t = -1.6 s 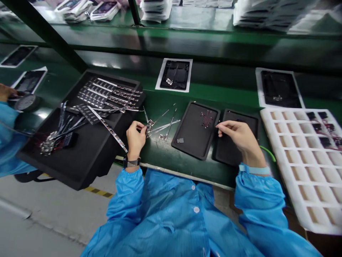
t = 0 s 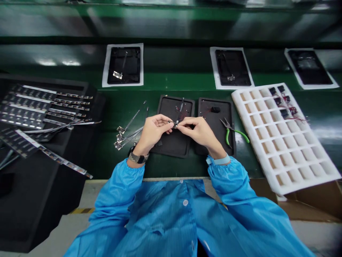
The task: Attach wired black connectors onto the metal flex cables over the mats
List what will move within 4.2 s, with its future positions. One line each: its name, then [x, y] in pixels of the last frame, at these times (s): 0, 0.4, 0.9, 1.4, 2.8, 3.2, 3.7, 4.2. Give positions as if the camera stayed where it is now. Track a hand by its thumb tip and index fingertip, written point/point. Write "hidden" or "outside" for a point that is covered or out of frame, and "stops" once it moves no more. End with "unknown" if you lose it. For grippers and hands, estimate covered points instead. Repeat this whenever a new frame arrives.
flex cable with metal end board: [178, 119] [177, 120] [177, 125] [178, 126] [138, 104] [139, 103] [140, 112] [166, 139]
small black wired connector: hidden hidden hidden hidden [179, 109] [178, 106] [189, 114] [180, 128]
left hand: [177, 124]/[172, 123] [176, 126]/[172, 125] [177, 129]/[172, 128] [178, 131]/[173, 129] [138, 110]/[137, 109] [139, 109]/[138, 108] [135, 111]/[132, 109] [169, 136]/[170, 127]
right hand: [178, 127]/[176, 130] [177, 128]/[176, 132] [176, 132]/[177, 134] [176, 133]/[177, 134] [179, 105]/[179, 103] [177, 105]/[177, 105] [191, 111]/[192, 110] [180, 130]/[182, 131]

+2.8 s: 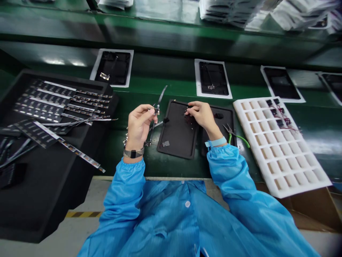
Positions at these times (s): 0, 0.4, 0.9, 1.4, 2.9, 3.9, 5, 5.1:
flex cable with metal end board: [158, 105] [157, 105] [156, 114] [173, 142] [175, 144] [178, 103] [245, 86] [237, 82]
small black wired connector: [186, 114] [187, 111] [198, 118] [190, 130] [183, 141] hidden hidden hidden
left hand: [156, 110]/[153, 110] [156, 110]/[154, 109] [154, 111]/[150, 110] [181, 136]/[181, 129] [182, 141]/[181, 140] [200, 108]/[195, 105] [254, 83]/[253, 84] [249, 79]/[248, 81]
right hand: [186, 110]/[186, 108] [186, 110]/[185, 110] [200, 115]/[200, 114] [191, 131]/[192, 132] [184, 142]/[183, 144] [238, 112]/[232, 117] [236, 113]/[230, 117] [239, 112]/[233, 116]

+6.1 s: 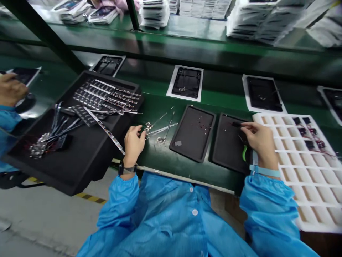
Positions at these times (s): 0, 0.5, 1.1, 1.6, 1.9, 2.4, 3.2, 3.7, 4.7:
flex cable with metal end board: [150, 126] [153, 122] [201, 116] [204, 123] [203, 124] [202, 124] [200, 125] [201, 130] [182, 113]
left hand: [144, 131]/[143, 126] [151, 124]/[148, 122] [197, 122]/[193, 118] [201, 126]/[197, 124] [201, 127]/[197, 124] [201, 127]/[196, 125] [199, 129]/[195, 127] [201, 132]/[196, 130] [178, 111]/[176, 108]
right hand: [241, 128]/[239, 126] [226, 129]/[227, 131] [204, 128]/[204, 130] [202, 129]/[200, 132] [202, 131]/[202, 132] [201, 130]/[201, 132] [200, 132]/[198, 135] [199, 135]/[199, 137] [194, 125]/[196, 126]

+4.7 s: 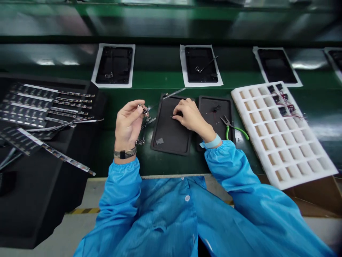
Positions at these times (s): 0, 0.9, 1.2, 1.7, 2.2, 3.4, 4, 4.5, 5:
flex cable with metal end board: [150, 108] [150, 114] [160, 124] [170, 129] [169, 129] [169, 136] [169, 132] [217, 66] [244, 68]
small black wired connector: [172, 117] [182, 114] [181, 117] [174, 125] [174, 126] [174, 133] hidden hidden hidden
left hand: [144, 108]/[142, 103] [142, 107]/[140, 104] [161, 118]/[159, 111] [174, 127]/[173, 122] [176, 127]/[174, 124] [174, 134]/[172, 130] [173, 130]/[173, 125] [226, 66]/[237, 56] [246, 73]/[248, 69]
right hand: [173, 116]/[175, 116] [185, 114]/[185, 114] [183, 115]/[184, 117] [176, 127]/[176, 129] [176, 126]/[175, 130] [174, 135]/[175, 136] [182, 127]/[180, 125] [217, 114]/[214, 107] [216, 111]/[212, 109]

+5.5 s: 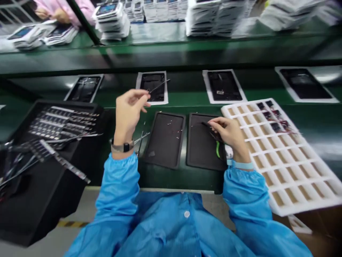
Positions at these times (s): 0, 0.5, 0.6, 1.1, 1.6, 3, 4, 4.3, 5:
flex cable with metal end board: hidden [119, 147] [118, 147] [116, 141] [131, 137] [169, 134] [170, 136] [171, 137] [171, 141]
left hand: [149, 97]/[150, 95] [117, 149]/[116, 144] [118, 150]/[117, 146] [114, 144]/[109, 144] [126, 142]/[120, 142] [164, 137]/[160, 134] [167, 140]/[164, 137] [168, 141]/[165, 139] [168, 146]/[166, 142]
right hand: [210, 123]/[209, 124] [188, 131]/[194, 135] [188, 132]/[195, 138] [189, 143]/[192, 145] [187, 144]/[188, 145] [172, 142]/[172, 144] [167, 143]/[170, 144] [167, 144]/[170, 145] [167, 149]/[170, 151]

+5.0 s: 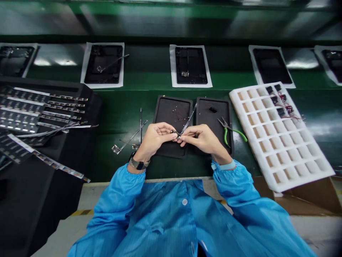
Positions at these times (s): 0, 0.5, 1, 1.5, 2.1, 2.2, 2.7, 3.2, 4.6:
flex cable with metal end board: [182, 131] [156, 111] [153, 116] [149, 117] [160, 135] [165, 138] [173, 137] [174, 138] [174, 143]
small black wired connector: hidden [184, 119] [185, 117] [195, 117] [194, 122] [187, 126] [177, 136] [178, 137] [178, 141]
left hand: [179, 137]/[175, 132] [156, 121]/[150, 117] [148, 117]/[145, 115] [140, 117]/[138, 116] [161, 132]/[159, 124] [169, 136]/[168, 128] [176, 137]/[176, 132] [176, 138]/[176, 133] [177, 143]/[177, 140]
right hand: [179, 140]/[180, 141] [187, 118]/[187, 116] [188, 116]/[187, 115] [198, 118]/[197, 118] [196, 122]/[195, 123] [190, 126]/[189, 128] [178, 137]/[178, 139] [179, 138]/[179, 142] [177, 144]/[178, 147]

